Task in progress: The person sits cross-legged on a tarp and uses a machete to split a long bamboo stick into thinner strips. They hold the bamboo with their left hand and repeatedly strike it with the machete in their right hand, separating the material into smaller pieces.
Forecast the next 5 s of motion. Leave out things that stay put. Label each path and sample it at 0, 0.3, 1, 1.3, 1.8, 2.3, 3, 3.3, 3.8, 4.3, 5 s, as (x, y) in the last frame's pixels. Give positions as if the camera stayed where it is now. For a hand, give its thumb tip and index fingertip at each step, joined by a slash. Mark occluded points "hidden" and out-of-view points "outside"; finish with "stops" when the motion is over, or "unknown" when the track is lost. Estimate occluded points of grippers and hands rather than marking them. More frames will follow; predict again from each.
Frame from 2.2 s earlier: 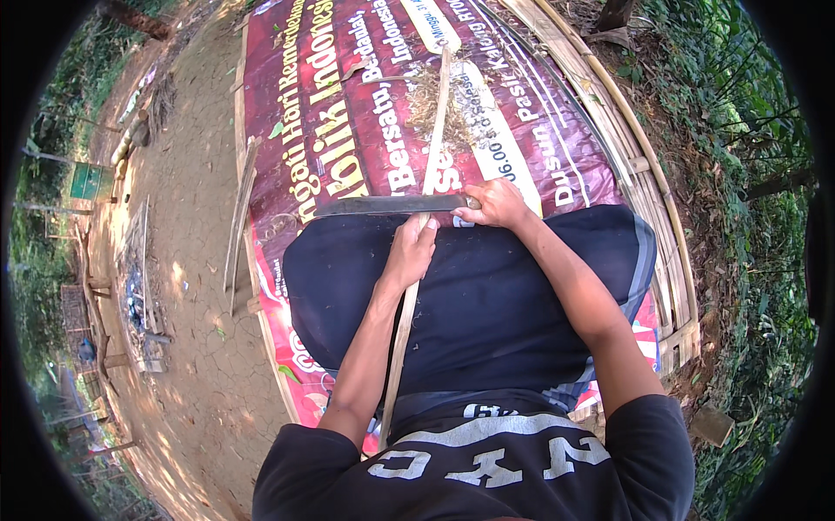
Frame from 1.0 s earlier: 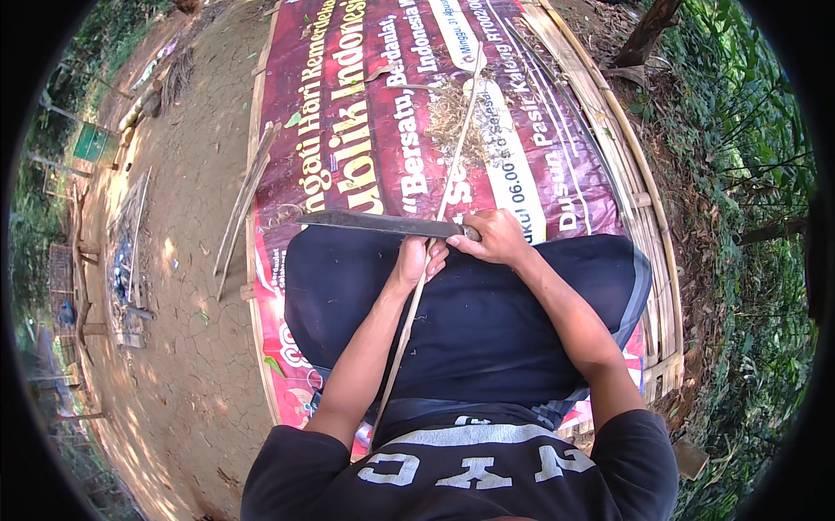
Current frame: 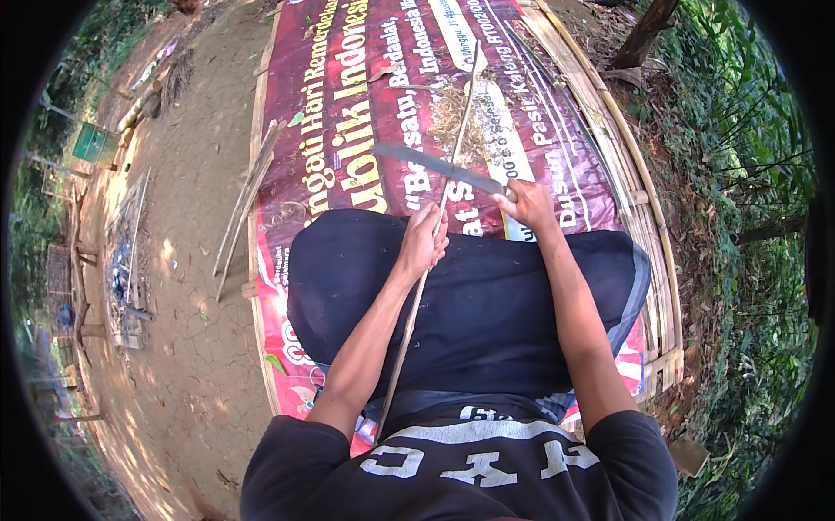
machete: (444, 168) (592, 111) (396, 206) (421, 177) (399, 219) (435, 160) (531, 107) (482, 111) (502, 120) (459, 139) (533, 111)
right hand: (497, 186)/(517, 190) (580, 149)/(580, 168) (455, 227)/(475, 220) (475, 204)/(496, 199) (464, 226)/(488, 218) (484, 196)/(501, 207) (542, 148)/(545, 177) (513, 158)/(522, 182) (518, 157)/(524, 179) (501, 170)/(521, 185) (545, 149)/(544, 176)

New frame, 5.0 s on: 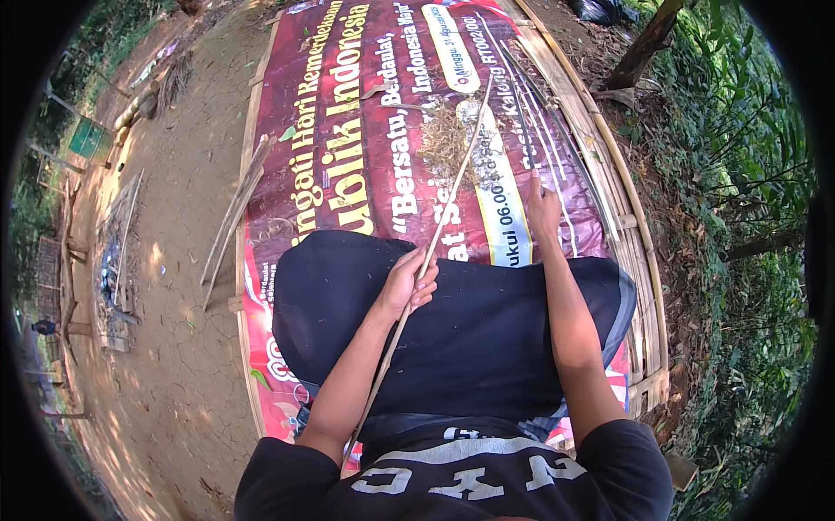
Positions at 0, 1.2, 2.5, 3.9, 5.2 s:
machete: (526, 134) (401, 194) (474, 154) (395, 223) (416, 171)
long bamboo strip: (434, 240) (425, 224) (415, 229) (424, 236) (423, 232)
left hand: (426, 247)/(435, 263) (416, 222)/(431, 244) (408, 227)/(417, 252) (423, 227)/(428, 254) (417, 226)/(435, 223)
right hand: (536, 174)/(534, 200) (453, 224)/(471, 233) (500, 195)/(517, 212) (458, 238)/(480, 228) (465, 215)/(481, 228)

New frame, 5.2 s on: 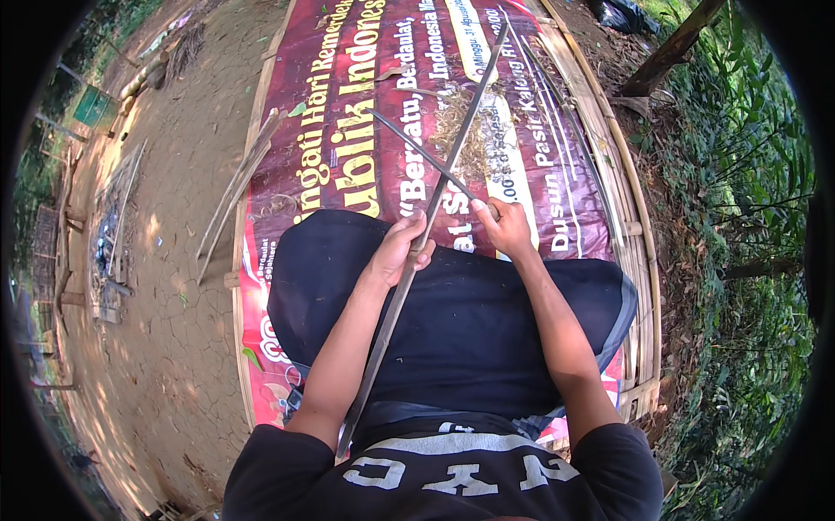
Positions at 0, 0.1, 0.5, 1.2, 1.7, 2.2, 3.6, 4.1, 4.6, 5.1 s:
machete: (425, 158) (424, 159) (413, 172) (426, 154) (395, 205) (407, 186) (392, 225) (409, 186) (434, 164) (407, 192)
left hand: (424, 213)/(442, 211) (422, 210)/(442, 213) (415, 213)/(437, 216) (422, 213)/(440, 221) (422, 221)/(430, 239) (423, 219)/(430, 243) (419, 228)/(422, 250) (437, 221)/(443, 238) (421, 222)/(426, 242) (418, 221)/(424, 241)
right hand: (472, 205)/(486, 220) (472, 206)/(488, 221) (464, 210)/(482, 223) (474, 202)/(487, 217) (446, 230)/(470, 235) (459, 218)/(480, 220) (462, 230)/(488, 226) (464, 221)/(484, 227) (475, 206)/(494, 211) (461, 219)/(486, 220)

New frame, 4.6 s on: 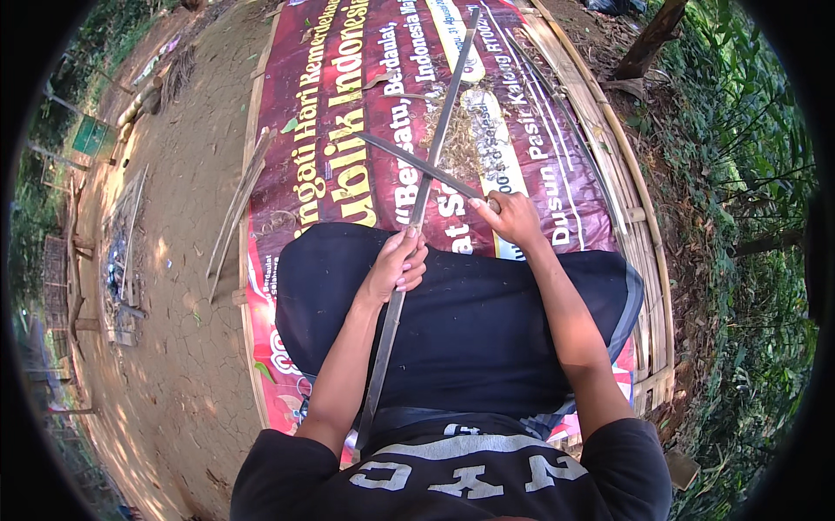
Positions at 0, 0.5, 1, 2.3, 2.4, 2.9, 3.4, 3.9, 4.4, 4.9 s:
machete: (425, 168) (401, 198) (439, 159) (388, 224) (398, 207) (399, 193) (404, 205) (474, 145) (386, 212) (393, 198)
left hand: (415, 228)/(421, 248) (412, 227)/(420, 246) (410, 233)/(417, 253) (416, 226)/(418, 251) (415, 224)/(416, 250) (415, 222)/(412, 247) (424, 221)/(419, 247) (420, 225)/(441, 232) (414, 227)/(429, 237) (408, 217)/(424, 238)
right hand: (469, 207)/(490, 210) (456, 221)/(482, 219) (478, 200)/(499, 208) (445, 238)/(470, 229) (459, 222)/(485, 219) (455, 224)/(478, 228) (462, 223)/(487, 217) (499, 184)/(509, 201) (446, 237)/(469, 233) (448, 229)/(470, 222)

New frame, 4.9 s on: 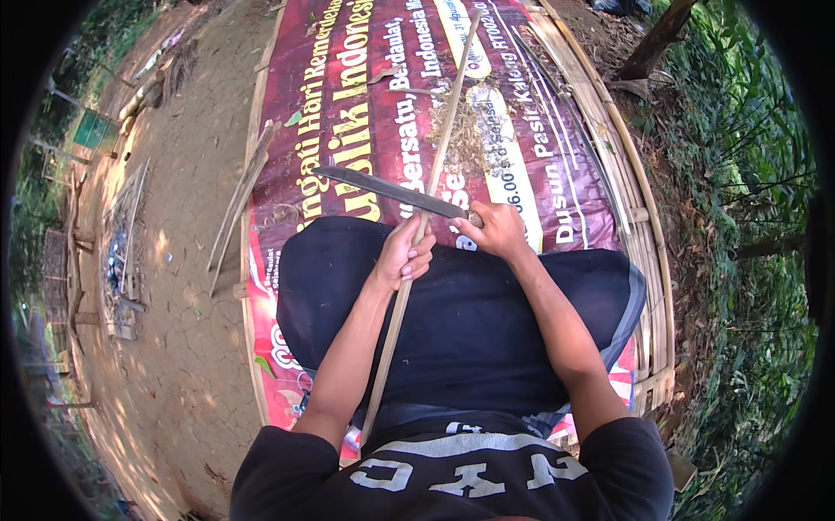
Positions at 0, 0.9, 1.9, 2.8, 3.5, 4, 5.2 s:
machete: (397, 193) (379, 226) (385, 208) (550, 122) (389, 215) (402, 218) (559, 114)
long bamboo strip: (425, 212) (428, 223) (423, 220) (407, 219) (428, 218) (432, 223) (437, 221)
left hand: (412, 213)/(428, 233) (425, 221)/(429, 244) (418, 221)/(421, 248) (401, 220)/(416, 243) (434, 229)/(436, 246) (441, 234)/(443, 240) (441, 232)/(449, 244)
right hand: (452, 224)/(474, 218) (442, 239)/(467, 234) (446, 231)/(467, 226) (551, 162)/(558, 184) (452, 234)/(473, 226) (463, 231)/(485, 217) (559, 159)/(557, 182)

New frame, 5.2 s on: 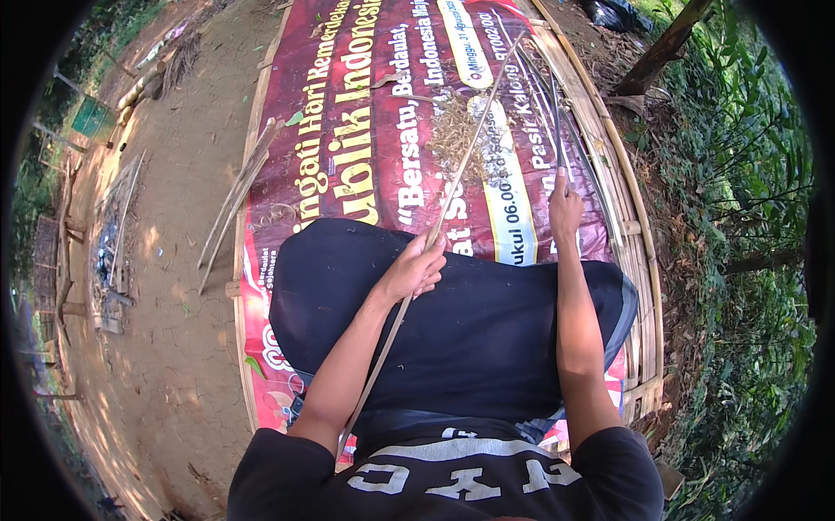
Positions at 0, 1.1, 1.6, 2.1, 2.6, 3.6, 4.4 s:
machete: (557, 128) (498, 130) (455, 151) (406, 192) (460, 149) (454, 162) (458, 161)
long bamboo strip: (437, 227) (415, 227) (431, 218) (430, 225) (427, 290) stops
left hand: (439, 238)/(446, 250) (419, 246)/(424, 262) (424, 224)/(444, 224) (432, 224)/(440, 231) (435, 231)/(422, 228) unknown
right hand: (555, 172)/(552, 194) (512, 179)/(523, 198) (492, 199)/(502, 215) (457, 222)/(480, 224) (487, 190)/(504, 207) (479, 198)/(498, 216) (473, 187)/(489, 200)

